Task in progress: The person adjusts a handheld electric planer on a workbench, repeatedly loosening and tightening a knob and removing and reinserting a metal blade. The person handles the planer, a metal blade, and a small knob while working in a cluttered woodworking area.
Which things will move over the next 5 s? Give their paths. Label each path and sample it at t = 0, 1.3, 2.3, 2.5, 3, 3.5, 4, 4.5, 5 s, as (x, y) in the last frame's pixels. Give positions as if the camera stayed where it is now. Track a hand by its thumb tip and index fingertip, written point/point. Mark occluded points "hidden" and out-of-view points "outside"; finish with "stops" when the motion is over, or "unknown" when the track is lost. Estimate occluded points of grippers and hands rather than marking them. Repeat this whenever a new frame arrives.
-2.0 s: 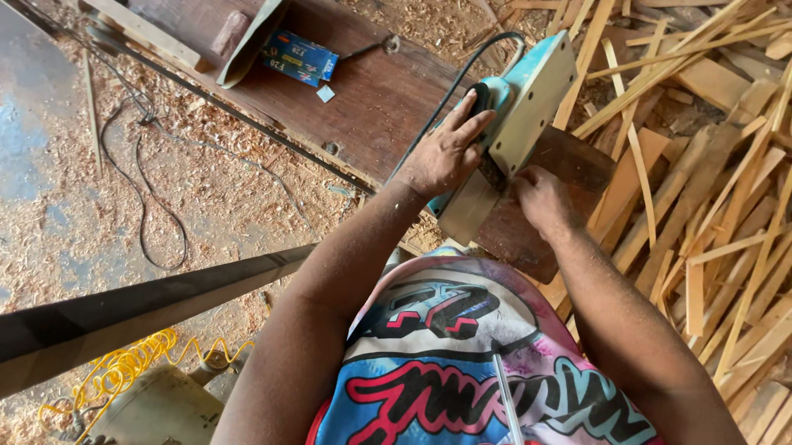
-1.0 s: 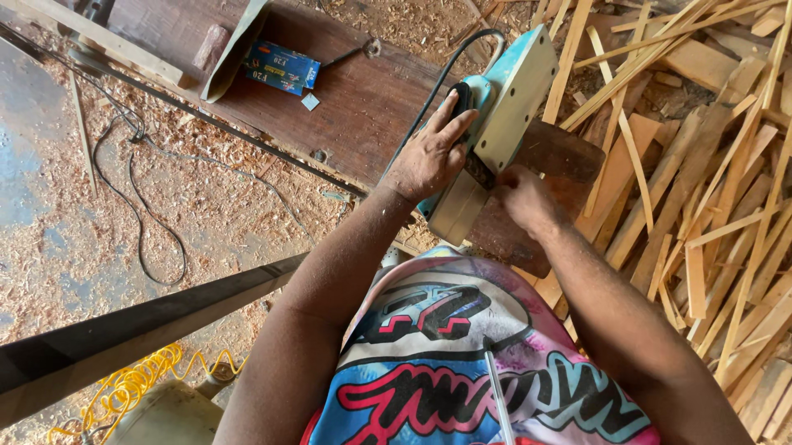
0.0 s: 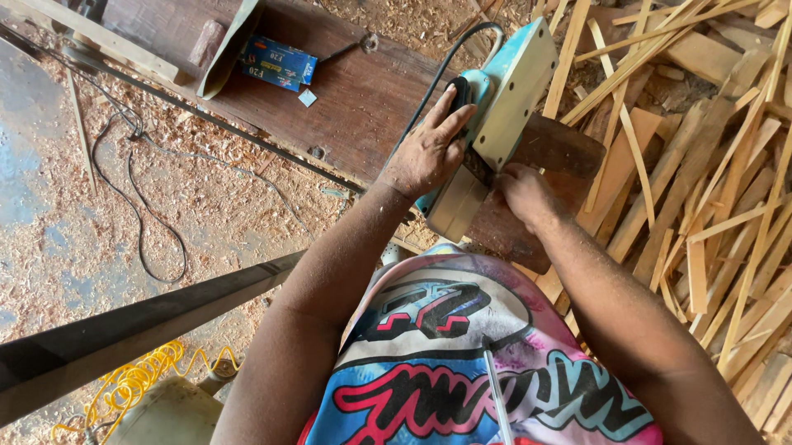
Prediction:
right hand: (498, 176)/(494, 184) (493, 181)/(498, 190) (515, 182)/(515, 179) (505, 183)/(507, 187) (511, 187)/(507, 182) (509, 176)/(506, 189) (512, 175)/(512, 178) (512, 177)/(509, 184) (507, 179)/(511, 177)

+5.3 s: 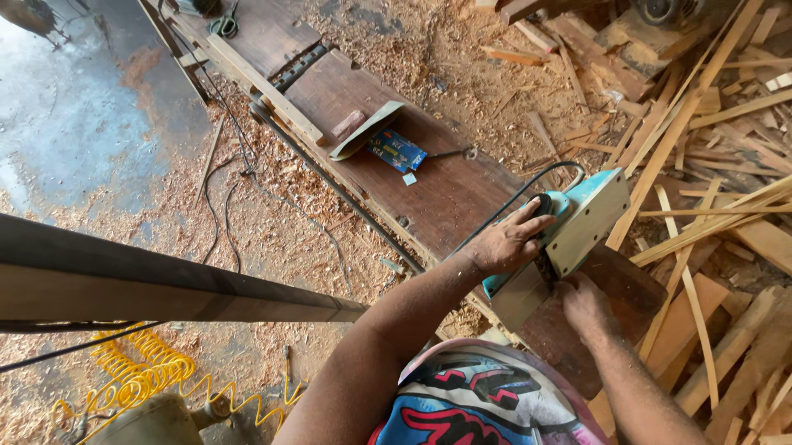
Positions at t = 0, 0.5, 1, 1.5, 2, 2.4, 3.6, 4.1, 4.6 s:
left hand: (532, 246)/(552, 216) (531, 246)/(552, 218) (531, 248)/(551, 220) (527, 239)/(547, 216) (531, 232)/(550, 208) (531, 228)/(552, 204) (617, 271)/(646, 251) unknown
right hand: (561, 282)/(559, 283) (562, 289)/(560, 290) (559, 289)/(553, 295) (556, 282)/(552, 287) (557, 269)/(550, 280) (553, 270)/(551, 277) (584, 303)/(579, 308) (578, 300)/(575, 302) (567, 290)/(565, 289)

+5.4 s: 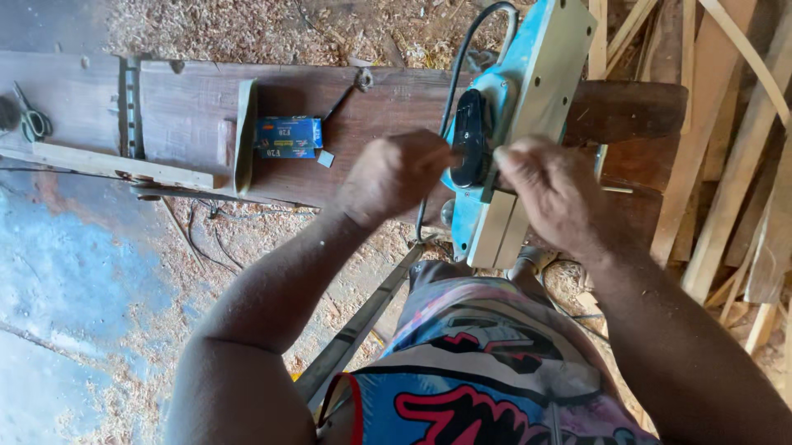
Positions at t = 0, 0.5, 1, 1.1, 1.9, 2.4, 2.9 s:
small dark bolt: (455, 153) (366, 147) (350, 171) stops
left hand: (445, 161)/(448, 158) (387, 150)/(377, 136) (483, 167)/(480, 103) (484, 167)/(479, 106) (479, 170)/(489, 107) (480, 170)/(488, 111) (481, 173)/(489, 114)
right hand: (512, 157)/(511, 176) (534, 180)/(536, 185) (533, 175)/(532, 180) (531, 176)/(531, 177) (532, 177)/(531, 180) (536, 175)/(536, 184) (536, 175)/(541, 184)

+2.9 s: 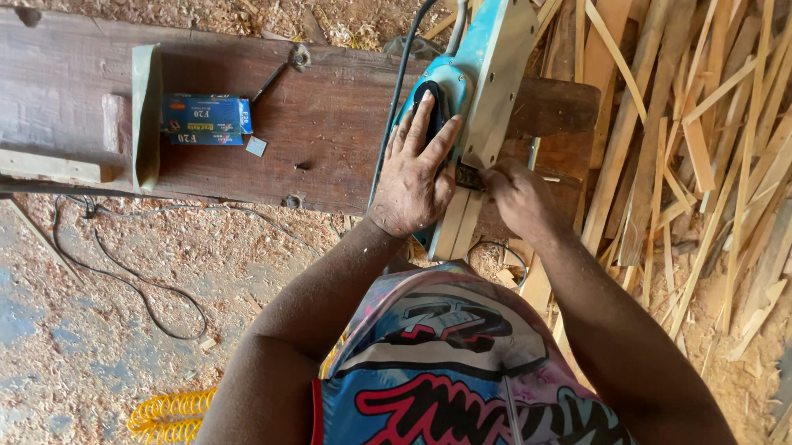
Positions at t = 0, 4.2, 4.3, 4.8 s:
right hand: (485, 182)/(488, 190) (450, 179)/(457, 172) (449, 177)/(455, 167) (466, 177)/(464, 171)

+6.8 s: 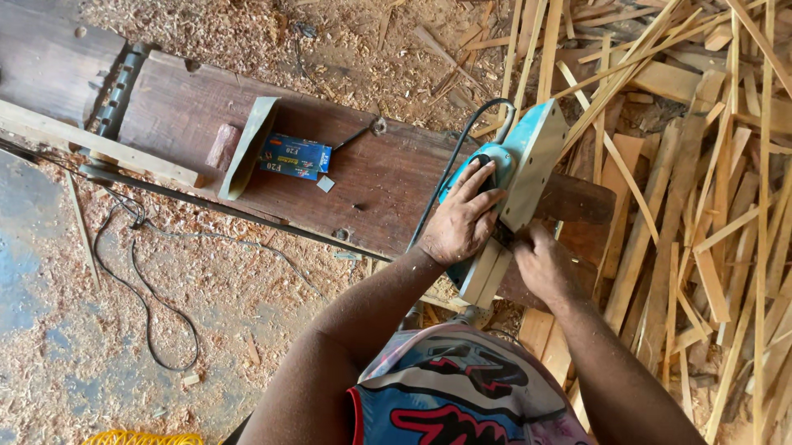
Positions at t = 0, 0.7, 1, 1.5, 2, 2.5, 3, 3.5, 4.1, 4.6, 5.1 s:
small dark bolt: hidden hidden hidden hidden hidden hidden (511, 214) (501, 215) (382, 196) (404, 209) (404, 209)
left hand: (492, 214)/(502, 191) (490, 217)/(503, 193) (490, 218)/(504, 192) (494, 218)/(507, 194) (492, 218)/(506, 194) (489, 216)/(499, 192) (505, 234)/(512, 205) (498, 227)/(501, 211) (386, 194)/(387, 195) (487, 210)/(500, 164) (484, 210)/(499, 170)
right hand: (517, 241)/(518, 239) (517, 242)/(513, 244) (517, 244)/(514, 245) (519, 248)/(517, 243) (514, 244)/(511, 245) (525, 238)/(526, 238) (521, 211)/(511, 224) (510, 216)/(501, 224) (514, 222)/(511, 227) (504, 226)/(500, 230) (508, 228)/(501, 231)

